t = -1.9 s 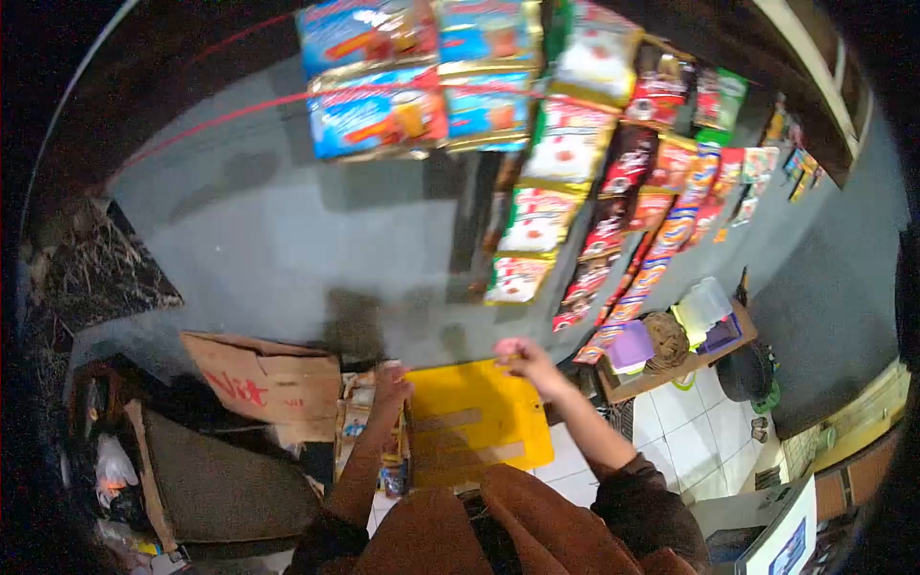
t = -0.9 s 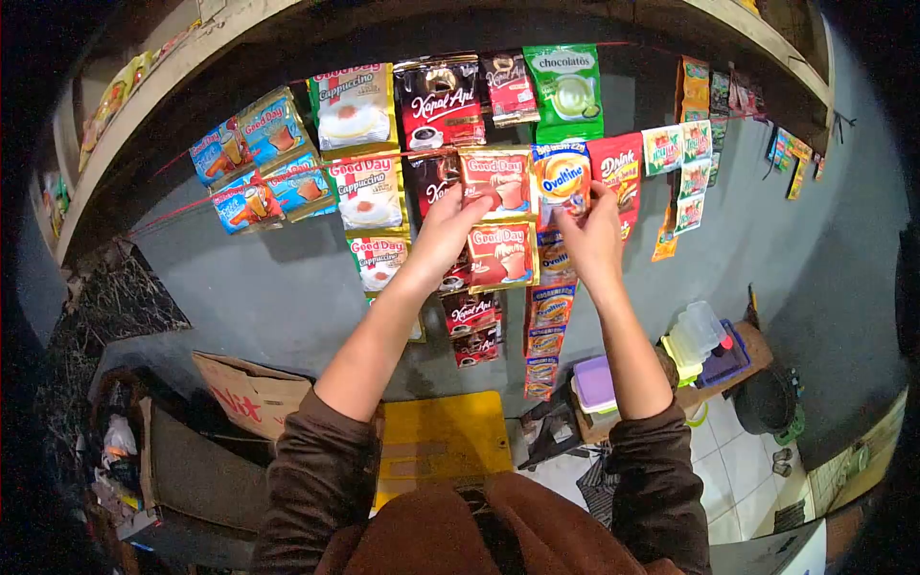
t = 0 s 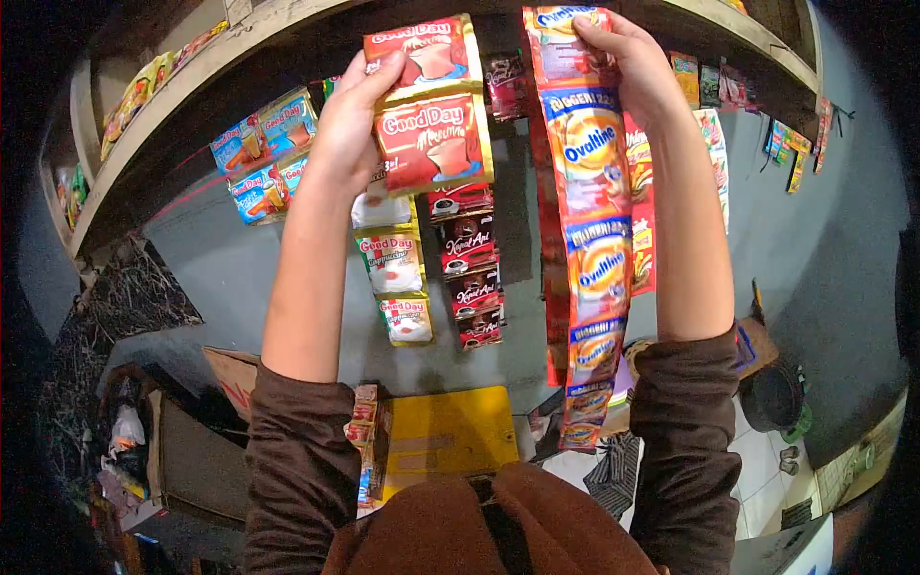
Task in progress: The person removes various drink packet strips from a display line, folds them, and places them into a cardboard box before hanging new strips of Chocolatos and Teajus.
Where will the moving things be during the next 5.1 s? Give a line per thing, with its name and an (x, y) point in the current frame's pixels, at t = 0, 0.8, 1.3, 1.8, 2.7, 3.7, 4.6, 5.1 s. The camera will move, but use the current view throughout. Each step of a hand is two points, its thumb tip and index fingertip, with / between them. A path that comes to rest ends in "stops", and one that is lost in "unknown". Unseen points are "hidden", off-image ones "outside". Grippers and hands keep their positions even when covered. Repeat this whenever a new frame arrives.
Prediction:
red Good Day Mocacinno sachet strip: (427, 103) (298, 95) (327, 256) (314, 429) (237, 384) (277, 443) (291, 429) (329, 444)
long orange Ovaltine sachet strip: (594, 223) (638, 178) (694, 224) (446, 370) (238, 318) (283, 441) (284, 402) (362, 427)
left hand: (398, 51)/(413, 45) (236, 54)/(265, 23) (286, 222)/(297, 176) (293, 414)/(291, 414) (225, 382)/(224, 382) (265, 435)/(266, 433) (277, 418)/(282, 418) (332, 436)/(317, 425)

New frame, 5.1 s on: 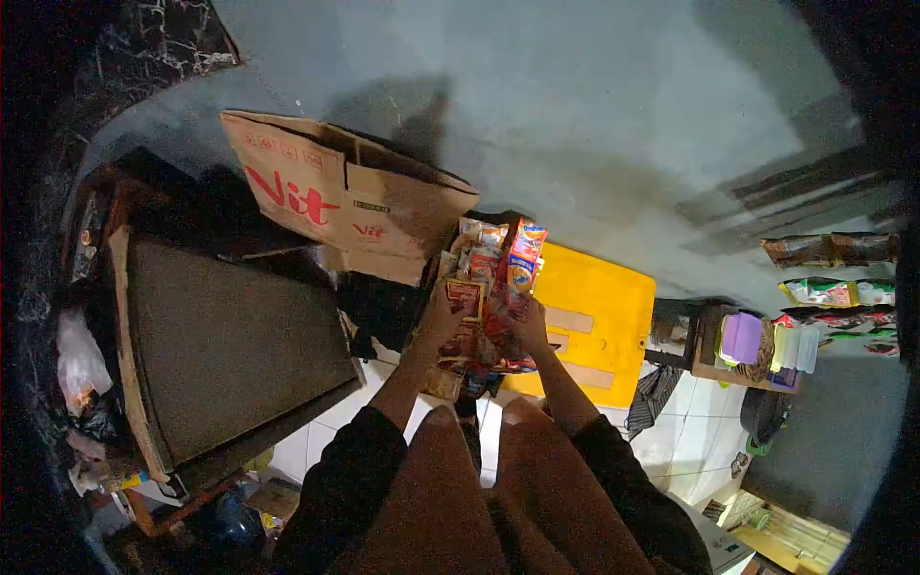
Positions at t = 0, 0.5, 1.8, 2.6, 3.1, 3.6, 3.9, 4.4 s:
red Good Day Mocacinno sachet strip: (460, 316) (446, 316) (435, 338) (463, 310) stops
long orange Ovaltine sachet strip: (513, 295) (511, 303) (491, 320) stops
left hand: (470, 307)/(443, 278) (445, 303)/(420, 288) (427, 319)/(416, 311) (467, 313)/(465, 282) (480, 341)/(478, 299) (782, 403)/(811, 356) unknown
right hand: (498, 316)/(522, 292) (513, 323)/(507, 312) (483, 356)/(490, 339) (485, 312)/(495, 278) (528, 359)/(540, 315) (820, 397)/(837, 366) unknown

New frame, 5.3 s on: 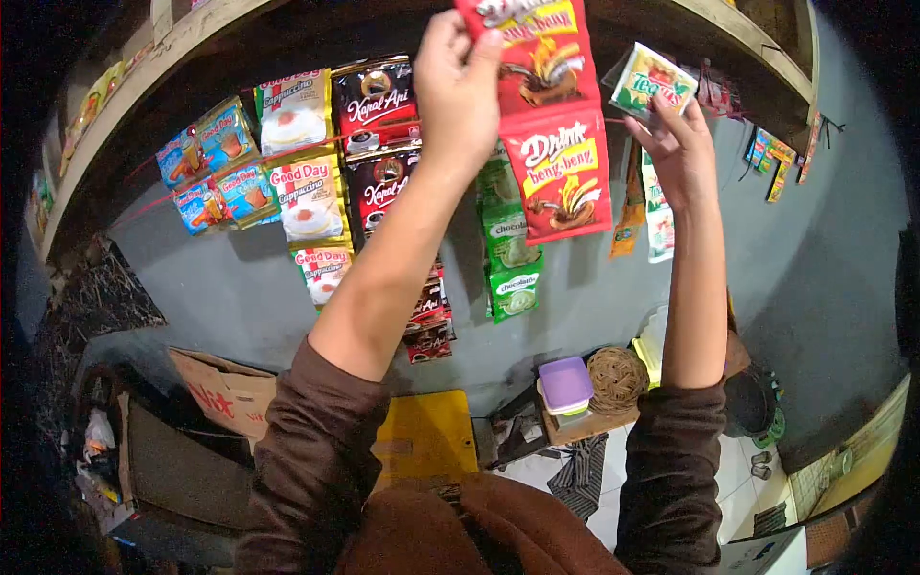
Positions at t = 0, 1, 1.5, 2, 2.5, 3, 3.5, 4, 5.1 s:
red Drink Beng-Beng sachet strip: (546, 115) (256, 468) (247, 421) (292, 455) (284, 443) (286, 441) (285, 441) (285, 441) hidden
short Teajus sachet strip: (651, 86) (345, 447) (288, 410) (315, 443) (315, 443) (322, 446) (306, 441) (306, 441) hidden
long Teajus sachet strip: (657, 206) (657, 206) (657, 206) (657, 206) (657, 206) (657, 206) (657, 206) (657, 206) (641, 176)
green Chocolatos sachet strip: (506, 223) (506, 223) (506, 223) (506, 223) (506, 223) (506, 223) (506, 223) (506, 223) (503, 175)
left hand: (496, 31)/(491, 14) (236, 462)/(237, 459) (231, 420)/(232, 413) (278, 457)/(281, 456) (272, 447)/(267, 449) (276, 450)/(268, 444) (288, 426)/(282, 415) (473, 344)/(467, 302) (497, 61)/(459, 73)
right hand: (665, 94)/(662, 86) (349, 447)/(344, 427) (290, 412)/(296, 404) (321, 454)/(323, 451) (318, 453)/(328, 451) (334, 466)/(344, 459) (344, 441)/(348, 428) (565, 349)/(562, 324) (648, 154)/(674, 143)

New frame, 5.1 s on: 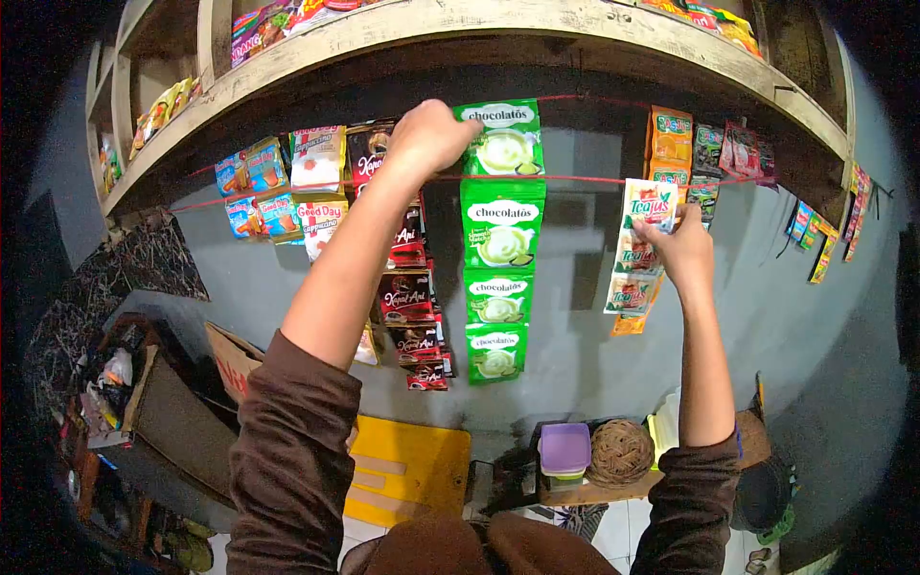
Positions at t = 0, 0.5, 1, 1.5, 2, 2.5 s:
long Teajus sachet strip: (640, 247) (632, 219) (618, 241) (613, 244) (610, 258) (605, 262)
green Chocolatos sachet strip: (502, 234) (474, 225) (530, 230) (521, 232) (517, 249) (511, 252)
left hand: (477, 127)/(449, 137) (468, 67)/(483, 72) (484, 97)/(509, 108) (513, 80)/(496, 70) (511, 109)/(514, 103) (507, 85)/(506, 76)
right hand: (642, 224)/(679, 212) (648, 169)/(649, 164) (635, 197)/(638, 183) (629, 202)/(634, 190) (626, 222)/(631, 208) (621, 228)/(627, 214)

